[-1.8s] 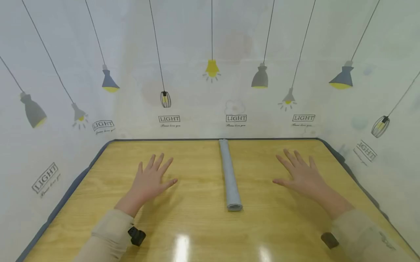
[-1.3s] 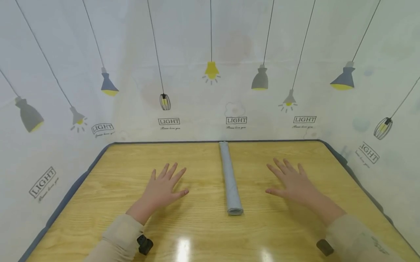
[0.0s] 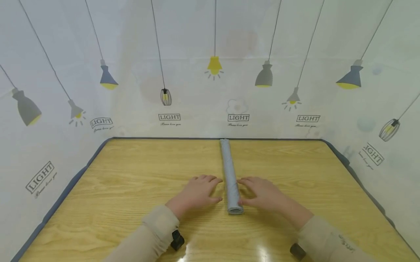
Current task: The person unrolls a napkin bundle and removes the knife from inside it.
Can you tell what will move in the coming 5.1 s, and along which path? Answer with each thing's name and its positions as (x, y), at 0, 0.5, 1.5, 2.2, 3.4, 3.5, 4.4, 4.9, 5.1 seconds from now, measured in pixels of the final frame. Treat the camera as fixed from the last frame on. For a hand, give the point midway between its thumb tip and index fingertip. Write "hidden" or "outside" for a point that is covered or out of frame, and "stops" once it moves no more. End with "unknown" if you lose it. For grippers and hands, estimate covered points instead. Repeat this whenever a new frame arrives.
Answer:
left hand: (222, 186) (227, 190) (238, 189) (240, 188) (237, 195) (236, 195) (240, 198) (236, 197) (234, 198)
right hand: (237, 187) (238, 189) (245, 192) (251, 194) (253, 195) (251, 194) (246, 194) stops

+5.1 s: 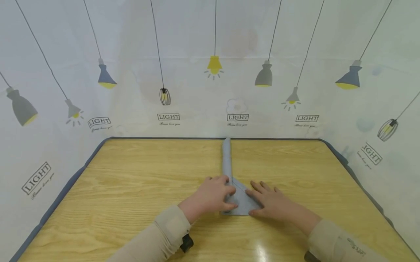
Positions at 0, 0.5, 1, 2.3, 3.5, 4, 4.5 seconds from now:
light blue cloth napkin: (230, 180) (230, 184) (228, 183) (223, 187) (219, 187) (216, 187) (214, 186)
left hand: (234, 198) (227, 199) (225, 194) (213, 196) (203, 195) (201, 197) (197, 195)

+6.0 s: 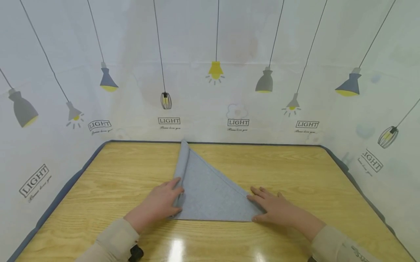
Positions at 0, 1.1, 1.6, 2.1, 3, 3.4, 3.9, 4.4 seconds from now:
left hand: (184, 196) (173, 193) (169, 197) stops
right hand: (248, 202) (248, 202) (248, 202) (252, 203) (264, 206) (268, 206) unknown

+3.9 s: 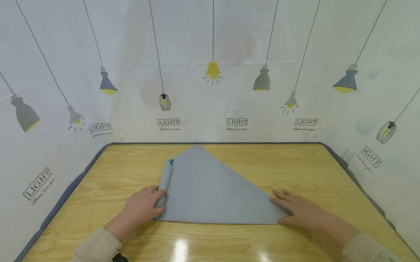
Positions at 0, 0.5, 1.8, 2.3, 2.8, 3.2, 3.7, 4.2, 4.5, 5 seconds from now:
light blue cloth napkin: (209, 194) (211, 194) (215, 194) (218, 195) (217, 195) stops
iridescent table knife: (171, 163) (172, 164) (173, 166) (171, 169) (170, 170) (169, 170) (165, 173) (163, 174) (162, 175) (160, 175)
left hand: (168, 196) (168, 196) (172, 198) (170, 196) (170, 199) (168, 199) (163, 198) (162, 198) (159, 198) (157, 198)

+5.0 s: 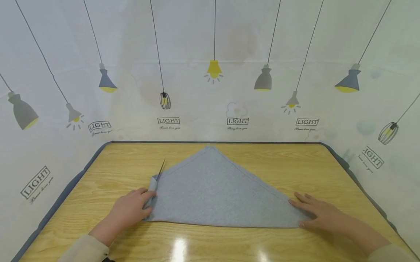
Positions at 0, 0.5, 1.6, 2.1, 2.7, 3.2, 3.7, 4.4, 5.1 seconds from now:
iridescent table knife: (159, 174) (157, 176) (151, 180) (146, 180) (144, 180) (140, 183) (136, 185) (132, 187) (129, 188)
left hand: (157, 197) (154, 197) (149, 197) (146, 196) (143, 197) (142, 199) (138, 197) (136, 199) (132, 198)

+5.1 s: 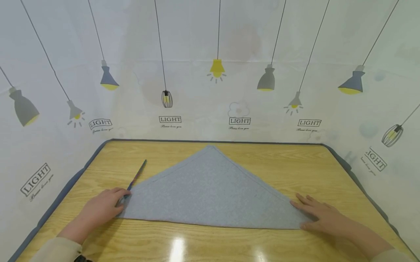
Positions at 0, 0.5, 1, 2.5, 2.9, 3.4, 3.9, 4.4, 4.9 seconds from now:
iridescent table knife: (130, 186) (128, 185) (127, 186) (119, 185) stops
left hand: (133, 197) (129, 196) (129, 197) (118, 193) (119, 188) (123, 184) (123, 182) (124, 185) (124, 185)

